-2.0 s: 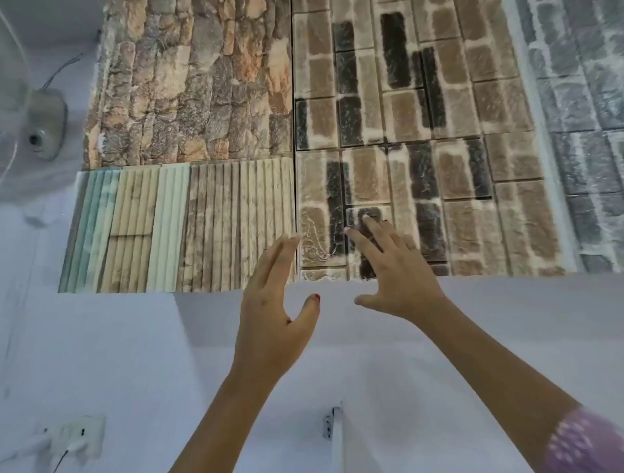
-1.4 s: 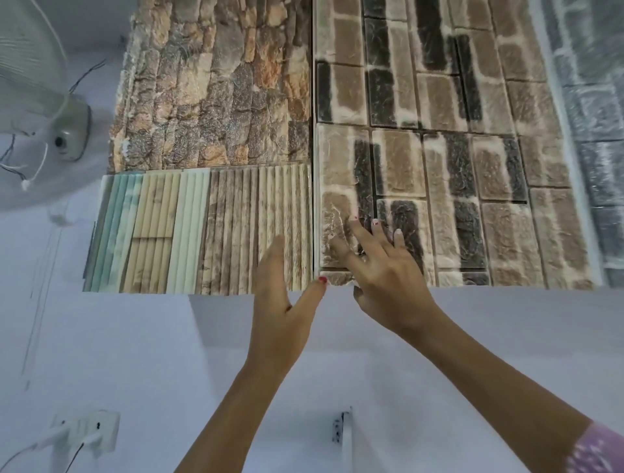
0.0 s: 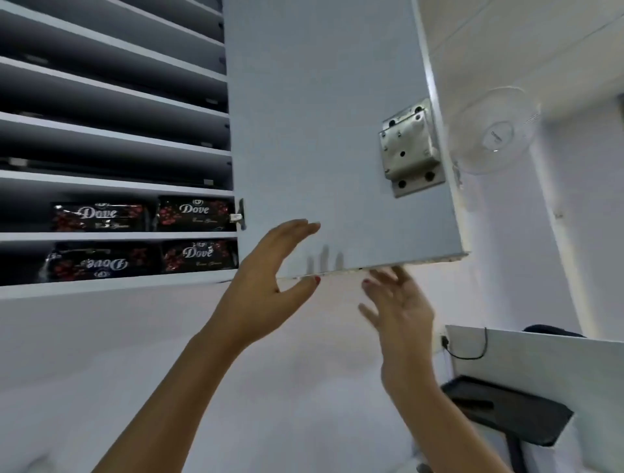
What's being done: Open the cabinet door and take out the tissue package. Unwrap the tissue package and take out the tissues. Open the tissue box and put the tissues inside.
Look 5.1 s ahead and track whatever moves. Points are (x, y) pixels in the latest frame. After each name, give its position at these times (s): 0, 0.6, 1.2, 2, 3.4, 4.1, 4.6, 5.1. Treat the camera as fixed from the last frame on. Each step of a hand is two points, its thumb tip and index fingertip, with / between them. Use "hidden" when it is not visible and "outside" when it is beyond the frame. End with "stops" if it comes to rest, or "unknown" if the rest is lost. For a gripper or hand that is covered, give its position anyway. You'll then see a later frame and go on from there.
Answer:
brick-patterned cabinet door: (336, 127) (272, 168) (272, 168) (272, 168) hidden hidden hidden hidden
black and clear Dove tissue wrapper: (100, 262) (66, 266) (76, 264) outside outside outside stops
left hand: (318, 275)/(327, 220) (25, 316)/(17, 266) (10, 301)/outside outside outside outside outside outside
right hand: (364, 279)/(376, 256) (113, 272)/(121, 264) (116, 251)/(121, 242) outside outside outside outside outside

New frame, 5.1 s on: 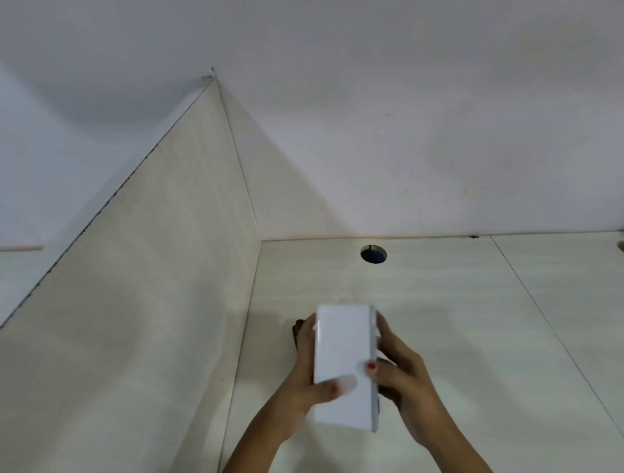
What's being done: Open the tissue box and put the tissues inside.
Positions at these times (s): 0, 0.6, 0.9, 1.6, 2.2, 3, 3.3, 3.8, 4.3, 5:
stack of white tissues: (350, 343) (350, 343) (350, 343) (350, 343) (356, 337) (336, 339) (283, 367) (280, 369) (277, 374) (275, 380)
white tissue box with oval slot: (343, 366) (313, 396) (285, 391) (291, 368) (282, 373) stops
gray square tissue box lid: (374, 369) (385, 387) (417, 397) (422, 373) (433, 369) stops
left hand: (359, 403)/(341, 330) (303, 437)/(322, 375) (257, 397)/(283, 382) (271, 363)/(260, 344) (355, 328)/(338, 336) (326, 339)/(328, 332) (271, 365)/(270, 361) (272, 380)/(251, 362) (275, 393)/(281, 369) (266, 412)/(278, 373)
right hand: (368, 375)/(361, 311) (405, 397)/(372, 356) (436, 378)/(406, 376) (415, 349)/(427, 325) (371, 351)/(383, 318) (367, 307)/(349, 318) (302, 357)/(297, 349) (303, 367)/(305, 350) (293, 413)/(286, 371) (287, 384)/(287, 363)

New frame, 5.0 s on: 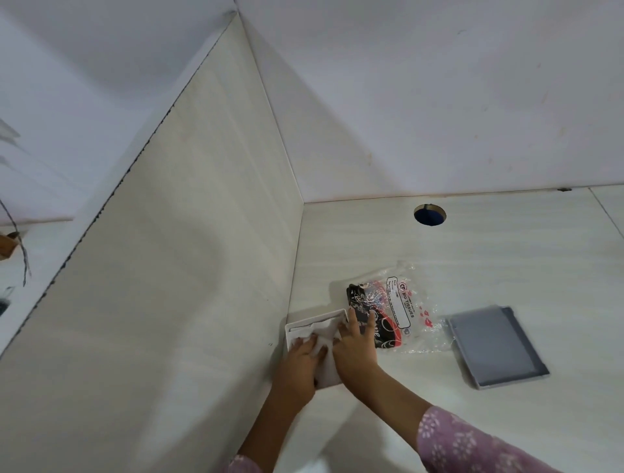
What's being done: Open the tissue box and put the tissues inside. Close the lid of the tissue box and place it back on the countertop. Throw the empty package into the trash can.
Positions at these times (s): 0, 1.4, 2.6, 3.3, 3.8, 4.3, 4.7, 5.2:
black and clear Dove tissue wrapper: (392, 312) (392, 312) (392, 312) (392, 312) (392, 312) (414, 265) outside hidden
white tissue box with oval slot: (318, 349) (350, 367) (387, 342) (351, 229) (345, 207) stops
gray square tissue box lid: (497, 346) (373, 345) (356, 345) hidden hidden hidden hidden hidden
left hand: (313, 376)/(324, 339) (346, 348)/(338, 330) (353, 333)/(339, 323) (321, 223)/(334, 227) (335, 220)/(332, 208) (358, 277)/(343, 253) (395, 365)/(418, 339) outside
right hand: (333, 351)/(334, 330) (425, 348)/(409, 352) (391, 342)/(383, 313) (367, 219)/(369, 219) (361, 202)/(366, 214) (394, 345)/(399, 284) (418, 326)/(419, 300) outside

